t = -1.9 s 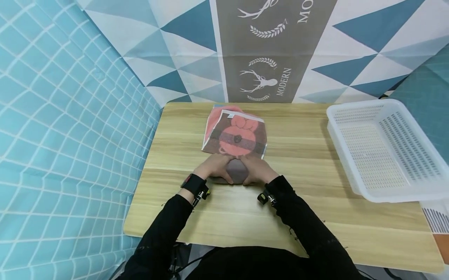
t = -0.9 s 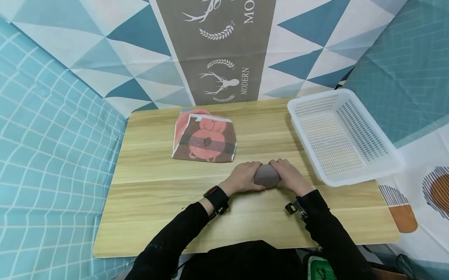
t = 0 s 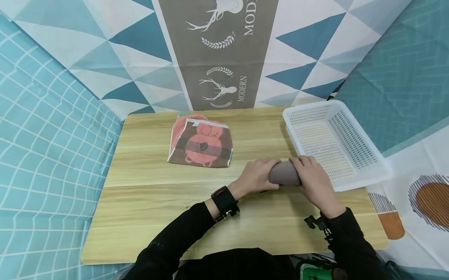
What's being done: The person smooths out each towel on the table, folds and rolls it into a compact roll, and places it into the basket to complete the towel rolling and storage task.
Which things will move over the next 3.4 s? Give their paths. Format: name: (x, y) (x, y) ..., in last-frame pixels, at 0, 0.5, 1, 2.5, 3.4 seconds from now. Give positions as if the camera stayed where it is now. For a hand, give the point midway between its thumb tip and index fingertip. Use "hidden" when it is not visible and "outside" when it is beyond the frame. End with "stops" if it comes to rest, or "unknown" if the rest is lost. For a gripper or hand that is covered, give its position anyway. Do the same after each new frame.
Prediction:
rolled gray-brown towel: (284, 173) (313, 164) (333, 165) stops
left hand: (278, 175) (310, 165) (328, 168) (328, 171) (322, 173)
right hand: (291, 173) (319, 165) (339, 166) (338, 166) (336, 167)

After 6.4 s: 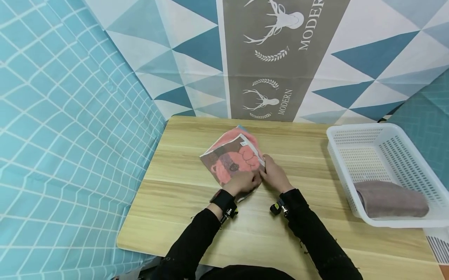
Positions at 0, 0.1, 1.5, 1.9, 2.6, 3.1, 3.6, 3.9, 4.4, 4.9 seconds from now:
pink and brown bear towel: (233, 158) (232, 158) (241, 165) (246, 167) (260, 166) (264, 160) (262, 155) (261, 154) (257, 165) (254, 169)
left hand: (253, 182) (251, 172) (238, 150) (246, 147) unknown
right hand: (257, 163) (253, 166) (243, 179) (250, 156) (260, 166) (279, 142) (310, 135) (322, 136) (332, 143) (311, 149)

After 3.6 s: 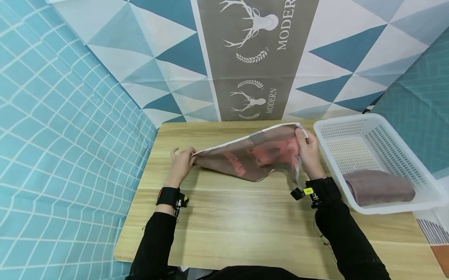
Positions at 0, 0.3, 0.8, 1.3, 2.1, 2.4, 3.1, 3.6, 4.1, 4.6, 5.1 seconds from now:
pink and brown bear towel: (250, 155) (249, 154) (245, 165) (245, 169) (244, 170) (244, 170) (244, 172) (245, 172) (244, 169) (245, 168) (243, 163)
left hand: (192, 156) (184, 149) (172, 150) (189, 144) (196, 186) (191, 187) (193, 190) (194, 194) (190, 197) (183, 184) (179, 167)
right hand: (293, 131) (305, 131) (315, 138) (298, 145) (288, 173) (296, 183) (297, 188) (300, 185) (306, 182) (305, 177) (302, 158)

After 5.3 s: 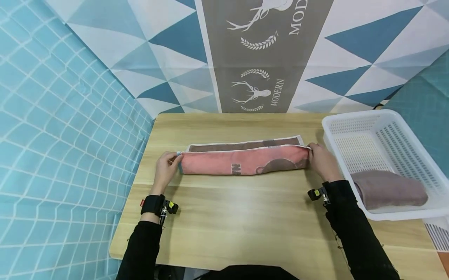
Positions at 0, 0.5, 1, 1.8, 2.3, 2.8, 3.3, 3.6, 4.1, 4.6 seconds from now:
pink and brown bear towel: (244, 159) (243, 154) (244, 153) (245, 154) (244, 156) (240, 159) (234, 159) stops
left hand: (177, 157) (178, 146) (197, 153) (189, 159) (189, 159) (237, 170) (283, 189) (288, 187) (287, 181) (279, 187)
right hand: (308, 150) (303, 138) (288, 144) (289, 153) (298, 160) (294, 170) (290, 178) (290, 181) (291, 176) (282, 168)

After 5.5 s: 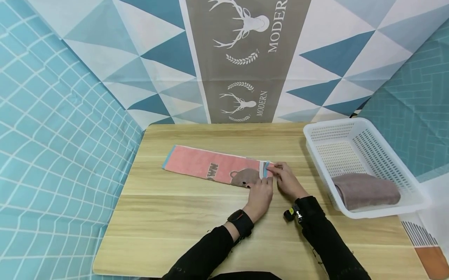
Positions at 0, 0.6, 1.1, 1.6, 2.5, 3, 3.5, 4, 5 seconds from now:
left hand: (268, 186) (255, 190) (254, 188) (245, 195) (247, 197) (239, 194) (235, 192) (232, 197) (220, 197)
right hand: (268, 172) (264, 173) (261, 179) (258, 183) (255, 187) (255, 190) (251, 187) (245, 185) (235, 194)

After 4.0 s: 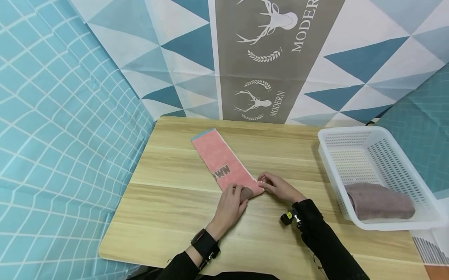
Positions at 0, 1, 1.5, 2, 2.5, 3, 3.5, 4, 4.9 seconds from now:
left hand: (242, 195) (230, 195) (228, 193) (226, 193) (224, 193) stops
right hand: (255, 185) (245, 193) (243, 191) (241, 194) (236, 191) (233, 189) (231, 189) (232, 191) (222, 189)

